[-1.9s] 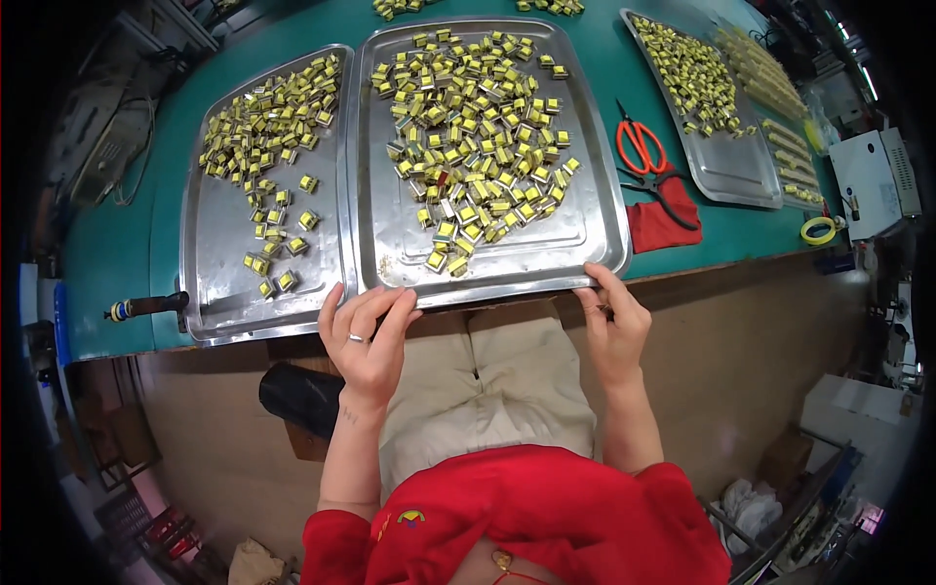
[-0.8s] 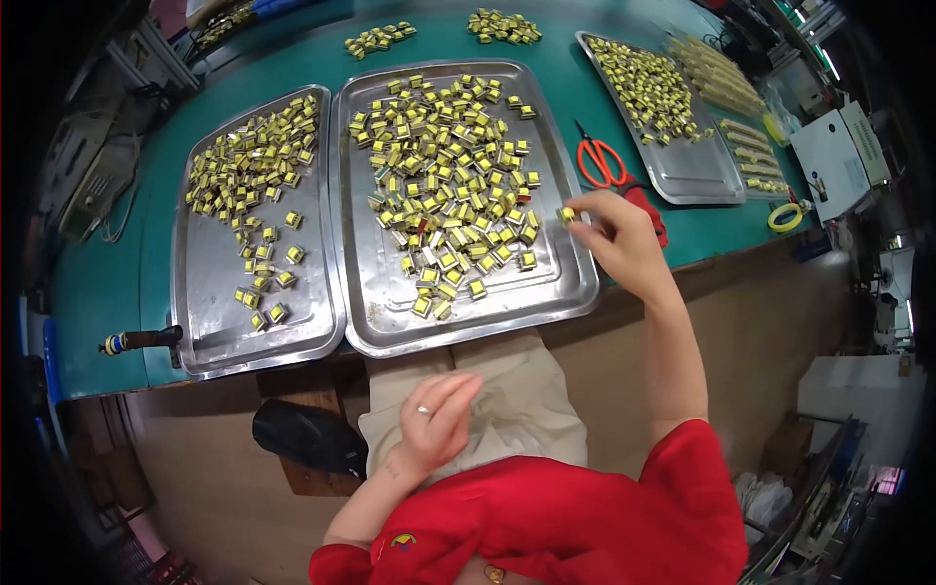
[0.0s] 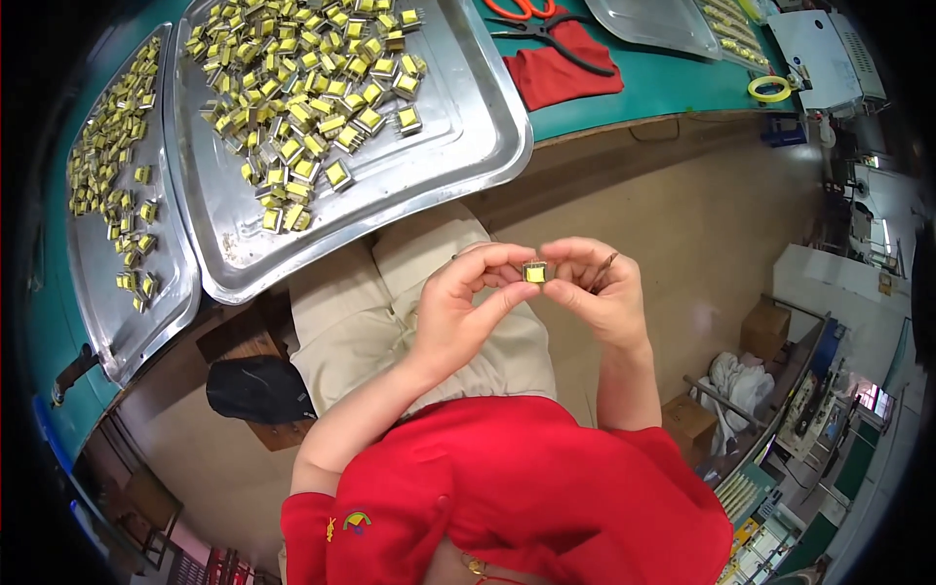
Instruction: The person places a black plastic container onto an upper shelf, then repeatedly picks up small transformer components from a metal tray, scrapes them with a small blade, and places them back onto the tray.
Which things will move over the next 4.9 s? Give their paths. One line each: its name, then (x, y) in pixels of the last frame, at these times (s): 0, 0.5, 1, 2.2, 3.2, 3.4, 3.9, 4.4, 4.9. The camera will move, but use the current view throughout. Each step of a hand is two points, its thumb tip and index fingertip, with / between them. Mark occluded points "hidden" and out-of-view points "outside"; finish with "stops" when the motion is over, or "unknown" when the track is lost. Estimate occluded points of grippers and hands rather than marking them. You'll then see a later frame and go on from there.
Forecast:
small metal blade tool: (604, 268) (595, 261) (592, 269) (589, 277) (591, 262) (575, 194) (541, 183) (538, 272) (537, 274)
small yellow transformer: (535, 273) (528, 266) (522, 260) (527, 264) (506, 247) (499, 249) (488, 249) (513, 269) (515, 270)
left hand: (526, 291)/(529, 256) (520, 285)/(520, 247) (517, 276)/(522, 243) (510, 263)/(531, 244) (510, 265)/(521, 234) (497, 259)/(508, 232) (490, 269)/(496, 227) (507, 287)/(515, 248) (503, 288)/(517, 252)
right hand: (551, 280)/(547, 249) (540, 277)/(539, 245) (537, 278)/(538, 248) (534, 283)/(541, 246) (539, 256)/(540, 239) (516, 182)/(515, 160) (535, 179)/(529, 155) (513, 290)/(552, 268) (509, 291)/(554, 273)

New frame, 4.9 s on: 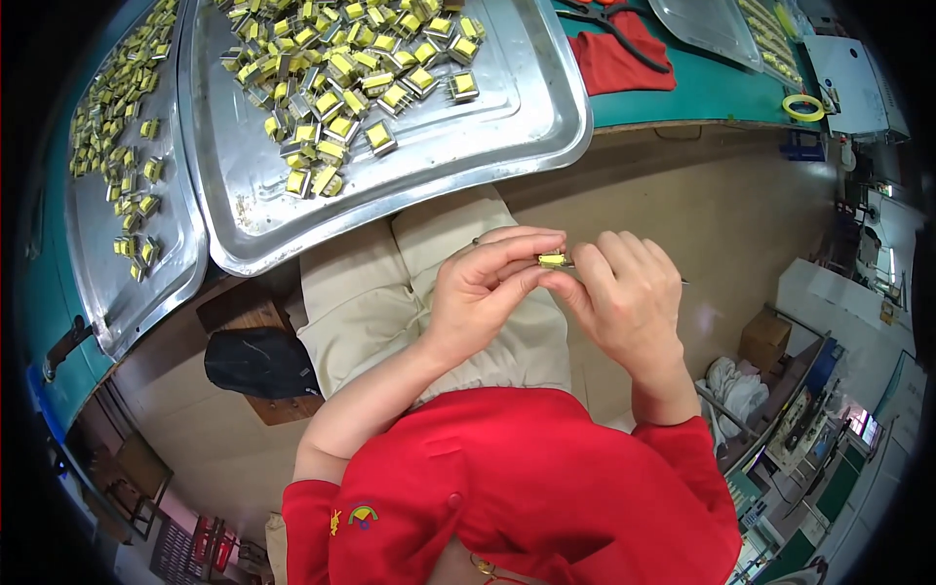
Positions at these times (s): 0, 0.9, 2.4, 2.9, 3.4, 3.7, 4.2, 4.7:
small metal blade tool: (573, 265) (571, 274) (545, 113) (619, 210) (598, 272) (593, 266) (606, 268) (608, 275)
small yellow transformer: (553, 259) (539, 258) hidden (488, 260) (500, 265) (495, 262) (501, 265) (506, 268)
small yellow transformer: (464, 86) (464, 86) (464, 86) (561, 215) (560, 260) (556, 257) stops
left hand: (536, 276)/(554, 240) (540, 273)/(534, 244) (523, 244)/(537, 234) (538, 258)/(533, 210) (550, 280)/(554, 243) (548, 276)/(547, 237) (532, 252)/(553, 237) (544, 268)/(553, 242)
right hand: (545, 281)/(590, 266) (574, 276)/(579, 272) (530, 117)/(538, 85) (578, 207)/(558, 201) (580, 253)/(556, 255) (575, 251)/(553, 252) (546, 278)/(563, 244) (554, 276)/(567, 242)

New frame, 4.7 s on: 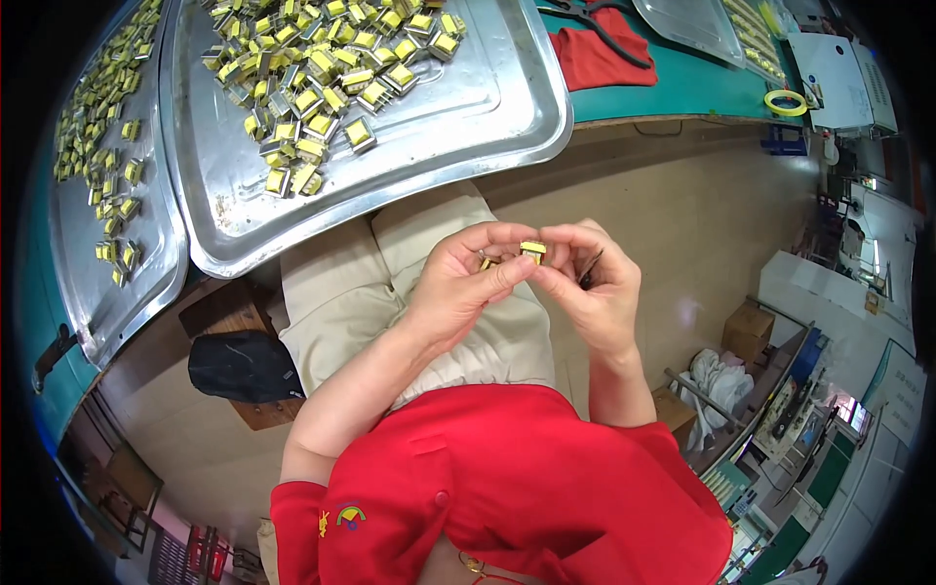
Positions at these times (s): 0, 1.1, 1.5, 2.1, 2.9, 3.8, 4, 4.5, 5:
small metal blade tool: (589, 269) (555, 260) (555, 263) (605, 249) (591, 259) (590, 255) (616, 209) (486, 65) (594, 246)
small yellow transformer: (532, 253) (535, 253) (538, 257) (536, 259) (529, 250) (526, 245) (525, 248) (497, 246) (464, 244)
small yellow transformer: (443, 45) (443, 45) (443, 45) (443, 45) (443, 45) (443, 45) (443, 45) (464, 38) (524, 210)
left hand: (525, 263)/(534, 237) (528, 269)/(533, 236) (519, 271)/(532, 242) (525, 275)/(535, 245) (520, 258)/(536, 233) (514, 249)/(540, 236) (519, 251)/(533, 238) (502, 241)/(521, 233) (496, 235)/(512, 211)
right hand: (535, 271)/(547, 237) (540, 267)/(567, 253) (547, 268)/(568, 257) (583, 244)/(582, 232) (544, 263)/(552, 253) (539, 254)/(552, 247) (553, 192)/(567, 186) (486, 71)/(484, 44) (541, 223)/(547, 197)

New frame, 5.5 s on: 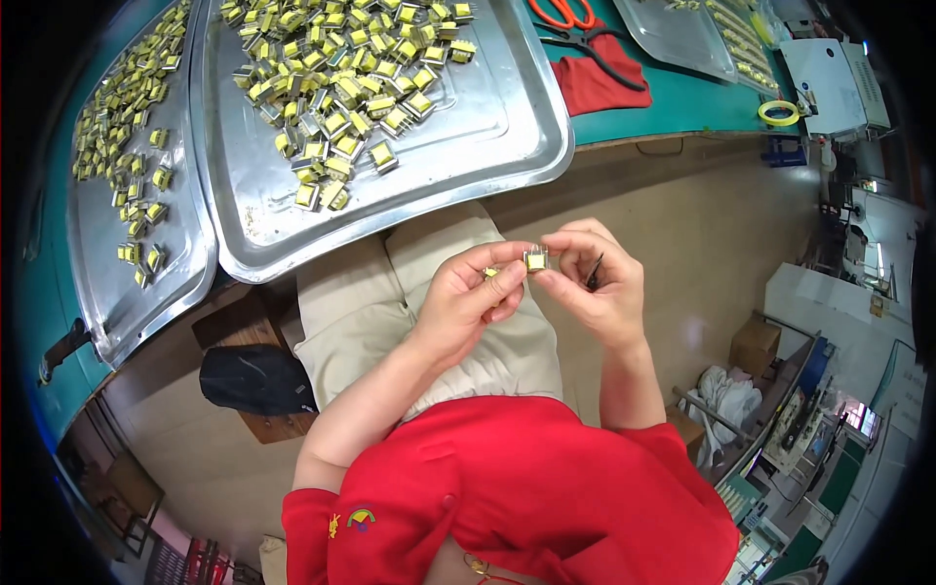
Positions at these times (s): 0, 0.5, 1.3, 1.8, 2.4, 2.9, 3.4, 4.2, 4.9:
small metal blade tool: (594, 273) (594, 272) (588, 272) (588, 273) (596, 270) (581, 271) (623, 212) (561, 119) (601, 268)
small yellow transformer: (535, 260) (535, 259) (530, 261) (523, 262) (525, 262) (524, 259) (522, 254) (478, 301) hidden
small yellow transformer: (462, 51) (462, 51) (462, 51) (462, 51) (462, 51) (462, 51) (462, 51) (513, 93) (542, 274)
left hand: (516, 267)/(533, 250) (515, 265)/(530, 247) (506, 259)/(535, 249) (528, 280)/(535, 247) (528, 281)/(537, 243) (517, 267)/(533, 242) (506, 254)/(538, 239) (494, 250)/(506, 272) (534, 292)/(535, 254)
right hand: (543, 277)/(548, 241) (540, 276)/(546, 242) (535, 277)/(543, 238) (539, 275)/(547, 252) (557, 269)/(566, 239) (539, 273)/(543, 251) (571, 194)/(575, 178) (524, 116)/(532, 94) (551, 287)/(552, 250)

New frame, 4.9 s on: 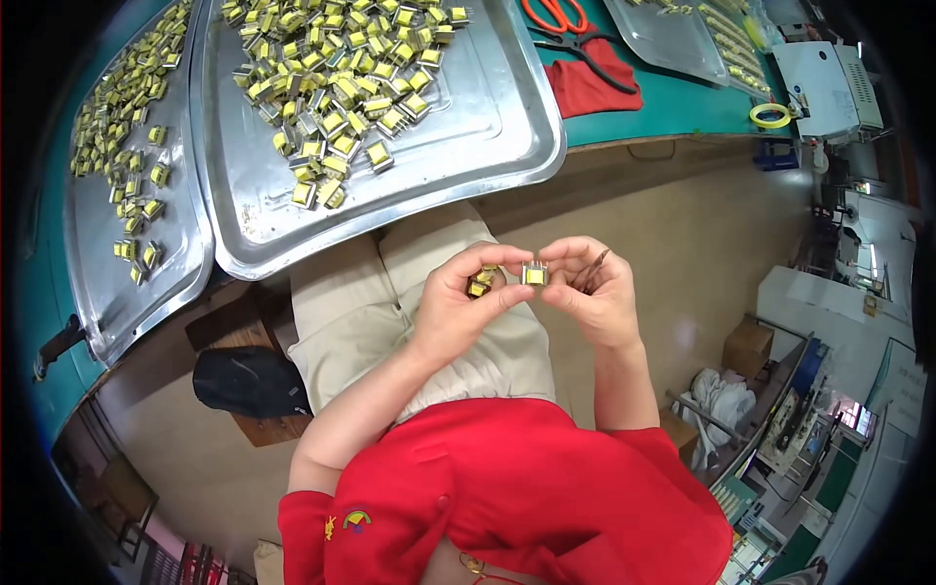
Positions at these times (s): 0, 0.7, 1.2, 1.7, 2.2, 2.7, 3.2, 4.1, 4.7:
small metal blade tool: (594, 269) (591, 268) (574, 283) (579, 278) (575, 269) (550, 267) (550, 271) (547, 281) (563, 276)
left hand: (527, 294)/(528, 256) (519, 288)/(519, 254) (514, 271)/(528, 251) (513, 271)/(528, 247) (518, 280)/(523, 256) (526, 285)/(528, 256) stops
right hand: (544, 289)/(545, 252) (538, 282)/(541, 248) (524, 288)/(527, 250) (528, 285)/(535, 253) (535, 276)/(541, 251) (539, 272)/(558, 264) (540, 275)/(565, 278) (541, 283)/(561, 281) (549, 277)/(562, 268)

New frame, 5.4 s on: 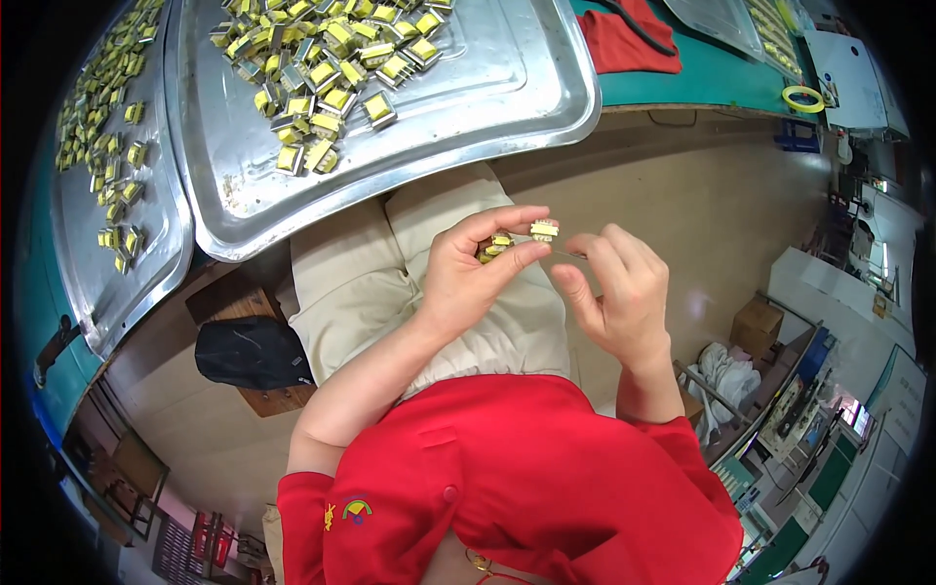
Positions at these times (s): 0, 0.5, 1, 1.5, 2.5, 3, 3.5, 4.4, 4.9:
small metal blade tool: (576, 254) (559, 250) (557, 247) (558, 247) (589, 152) (478, 61) (497, 57) (600, 258) (597, 251)
small yellow transformer: (544, 230) (539, 232) (540, 231) (540, 235) (517, 215) hidden hidden hidden hidden
small yellow transformer: (423, 53) (423, 53) (423, 53) (423, 53) (423, 53) (438, 45) (474, 49) (542, 249) (540, 243)
left hand: (540, 251)/(543, 215) (539, 251)/(535, 222) (538, 248)/(538, 221) (538, 249)/(539, 222) (512, 222)/(529, 203) (139, 182)/(121, 164) (189, 180)/(165, 143) (518, 248)/(528, 224) (521, 249)/(529, 219)
right hand: (564, 259)/(580, 248) (566, 255)/(565, 244) (564, 252)/(563, 241) (560, 257)/(565, 243) (554, 138)/(563, 115) (467, 67)/(469, 42) (488, 67)/(498, 46) (546, 265)/(558, 230) (542, 262)/(555, 227)

